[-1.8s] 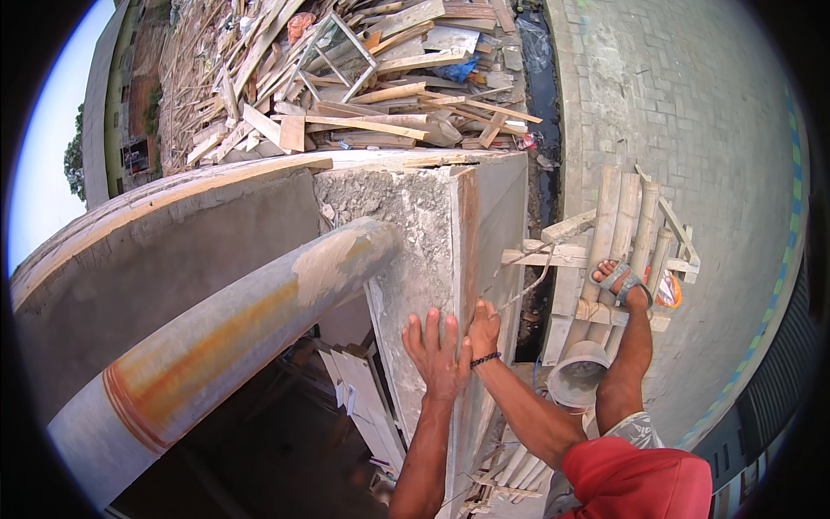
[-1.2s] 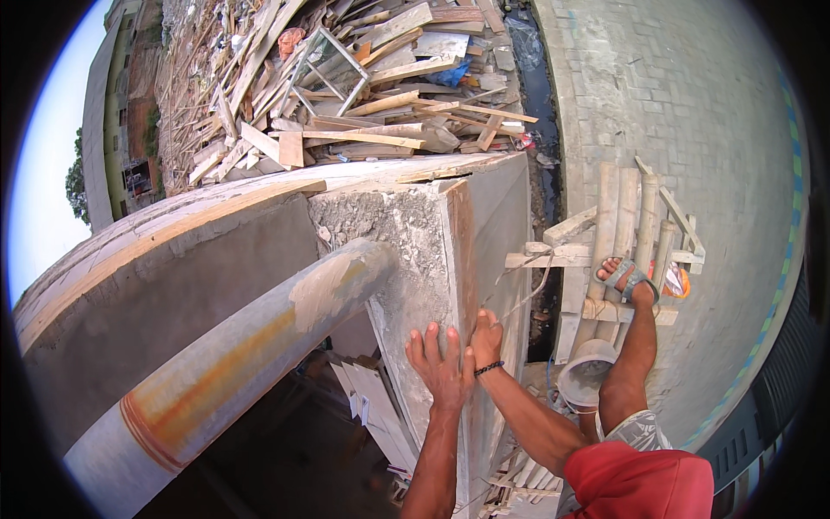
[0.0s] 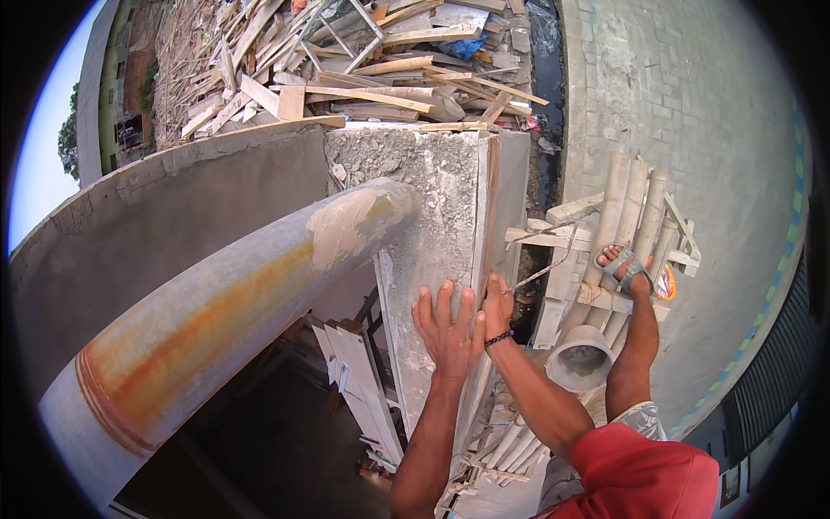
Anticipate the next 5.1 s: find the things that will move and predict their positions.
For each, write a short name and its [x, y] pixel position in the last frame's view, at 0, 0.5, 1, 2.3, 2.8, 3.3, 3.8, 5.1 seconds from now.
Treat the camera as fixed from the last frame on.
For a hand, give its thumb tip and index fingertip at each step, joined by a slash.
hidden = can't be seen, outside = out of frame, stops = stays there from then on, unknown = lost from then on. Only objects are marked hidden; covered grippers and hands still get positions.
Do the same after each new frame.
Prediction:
bent steel rod clamp: [545, 253] [538, 236] [531, 225] [551, 224] [554, 223] [550, 224] [551, 231] [545, 223]
left hand: [478, 314]/[467, 289] [482, 313]/[471, 287] [483, 309]/[475, 284] [437, 312]/[404, 292] [397, 296]/[399, 296] [411, 297]/[391, 295] [485, 342]/[410, 305] [486, 344]/[413, 300]
right hand: [494, 274]/[480, 280] [498, 270]/[485, 275] [498, 265]/[485, 274] [503, 251]/[489, 250] [507, 250]/[494, 247] [504, 251]/[491, 248] stops

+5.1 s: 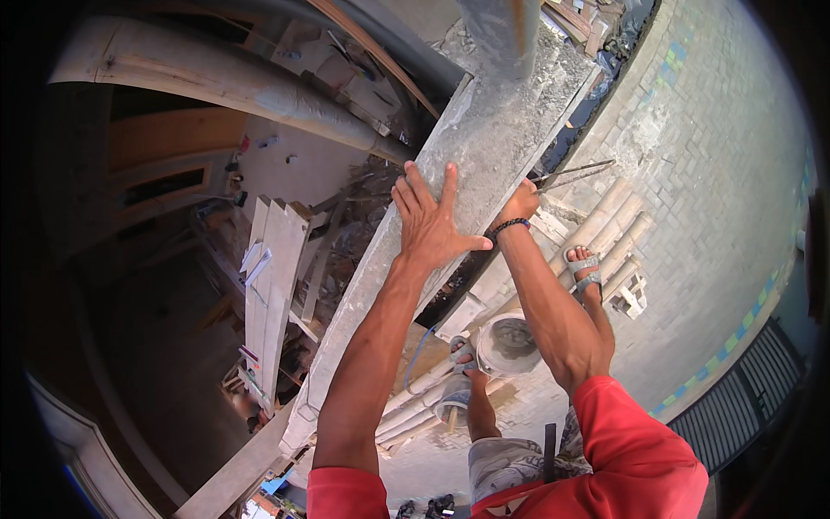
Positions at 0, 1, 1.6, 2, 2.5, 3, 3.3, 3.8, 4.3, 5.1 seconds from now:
bent steel rod clamp: [573, 174] [438, 67] [388, 83] [352, 88] [367, 83] [380, 112] [423, 123] [497, 136] [506, 124] [511, 117]
left hand: [484, 247]/[447, 162] [488, 235]/[459, 158] stops
right hand: [523, 180]/[511, 174] [514, 148]/[486, 130] [496, 105]/[486, 108] [484, 78]/[484, 99] [465, 64]/[473, 76] [508, 103]/[526, 118] [554, 129]/[565, 151] [589, 168]/[592, 190] [588, 176]/[573, 181] [556, 114]/[562, 100]

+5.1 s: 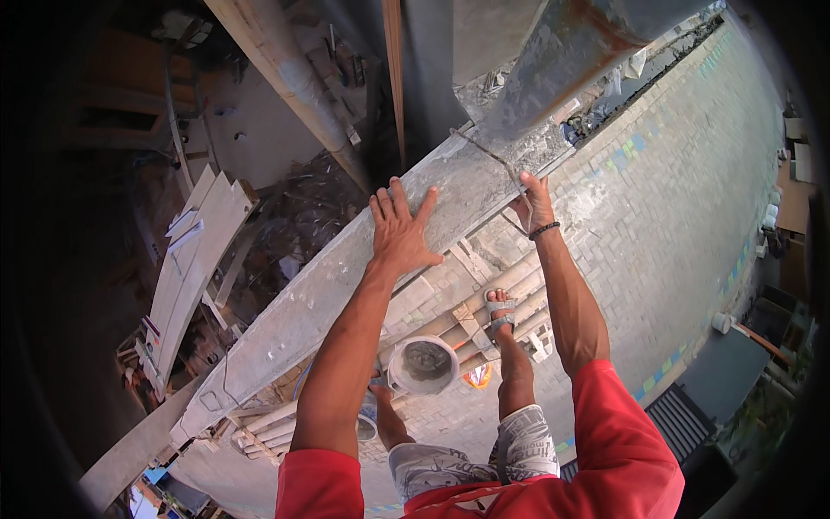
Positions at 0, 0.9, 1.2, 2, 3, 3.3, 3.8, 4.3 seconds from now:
right hand: [526, 173]/[531, 162] [537, 173]/[537, 167] [523, 257]/[516, 258] [419, 273]/[437, 262] [329, 224]/[336, 206] [336, 212]/[353, 196] [344, 183]/[364, 169] [343, 176]/[358, 159]

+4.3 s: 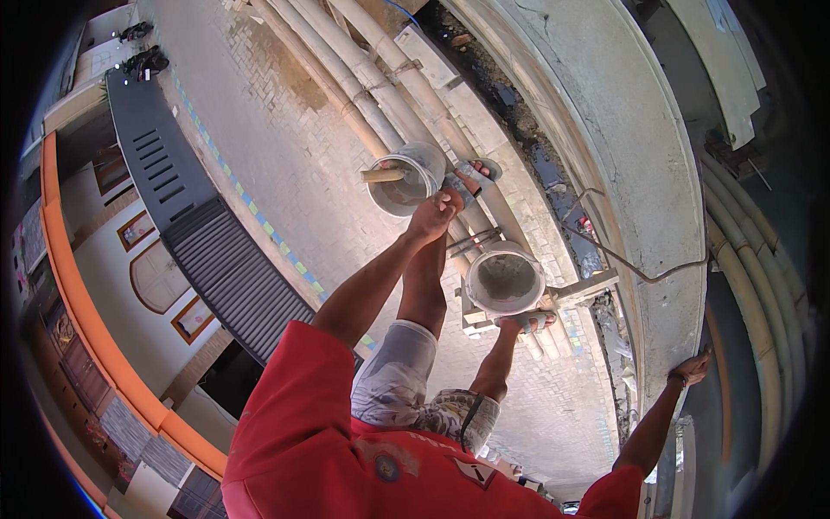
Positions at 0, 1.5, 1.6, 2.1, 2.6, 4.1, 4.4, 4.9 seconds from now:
bent steel rod clamp: [532, 17] [402, 43] [416, 153] [628, 284] [694, 287] [650, 304] [645, 306] [701, 320]
left hand: [450, 207]/[444, 197] [257, 30]/[290, 30] [323, 216]/[353, 202] [667, 313]/[660, 315] [691, 324]/[691, 331] [670, 402]/[649, 402] [664, 400]/[642, 400] [686, 319]/[697, 307]
right hand: [710, 349]/[709, 344] [699, 336]/[694, 336] [698, 335]/[694, 334] [702, 345]/[708, 342] [690, 378]/[696, 364] [669, 373]/[672, 370] [659, 386]/[659, 380] [702, 399]/[703, 386]

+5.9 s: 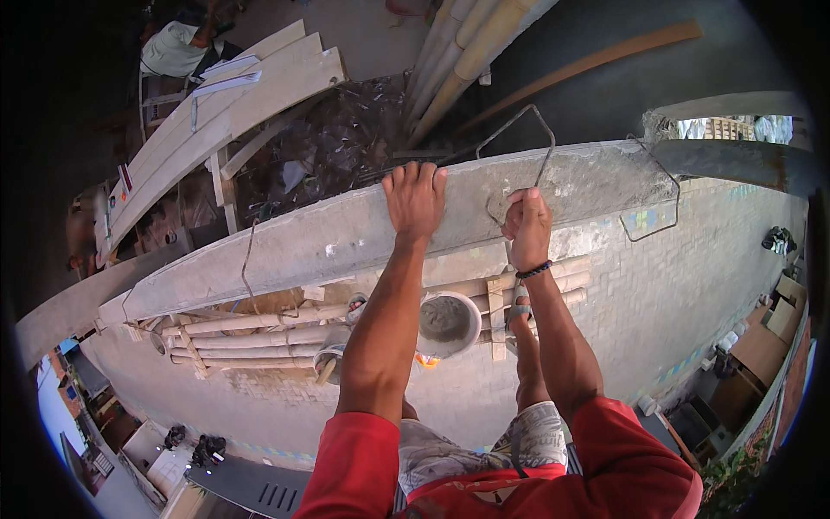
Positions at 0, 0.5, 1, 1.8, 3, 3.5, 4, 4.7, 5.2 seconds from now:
bent steel rod clamp: [521, 156] [518, 149] [440, 121] [440, 157] [459, 222] [450, 234] [453, 237] [422, 214] [426, 206]
left hand: [442, 173]/[432, 171] [441, 174]/[431, 172] [398, 182]/[380, 169] [391, 181]/[381, 182] [392, 185]/[383, 187] [395, 191]/[386, 193] [397, 197]/[388, 200] [395, 191]/[386, 193] [400, 188]/[389, 190]
right hand: [536, 190]/[511, 204] [535, 182]/[509, 197] [468, 133]/[448, 157] [457, 182]/[440, 207] [457, 284]/[449, 290] [447, 294]/[444, 302] [450, 300]/[446, 304] [425, 205]/[417, 215] [436, 207]/[424, 218]

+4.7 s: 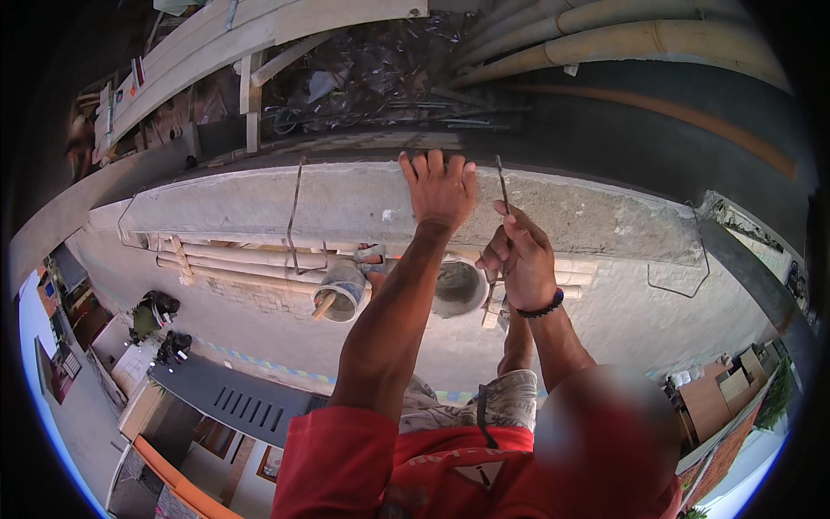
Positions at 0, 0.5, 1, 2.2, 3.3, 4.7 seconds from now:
bent steel rod clamp: [503, 214] [511, 209] [514, 224] [525, 223] [541, 204] [546, 220]
left hand: [470, 167]/[458, 164] [477, 167]/[463, 163] [485, 168]/[467, 163] stops
right hand: [514, 212]/[493, 208] [522, 215]/[503, 217] [508, 178]/[496, 180] [543, 222]/[533, 208] [530, 254]/[511, 274] [520, 285]/[502, 296]

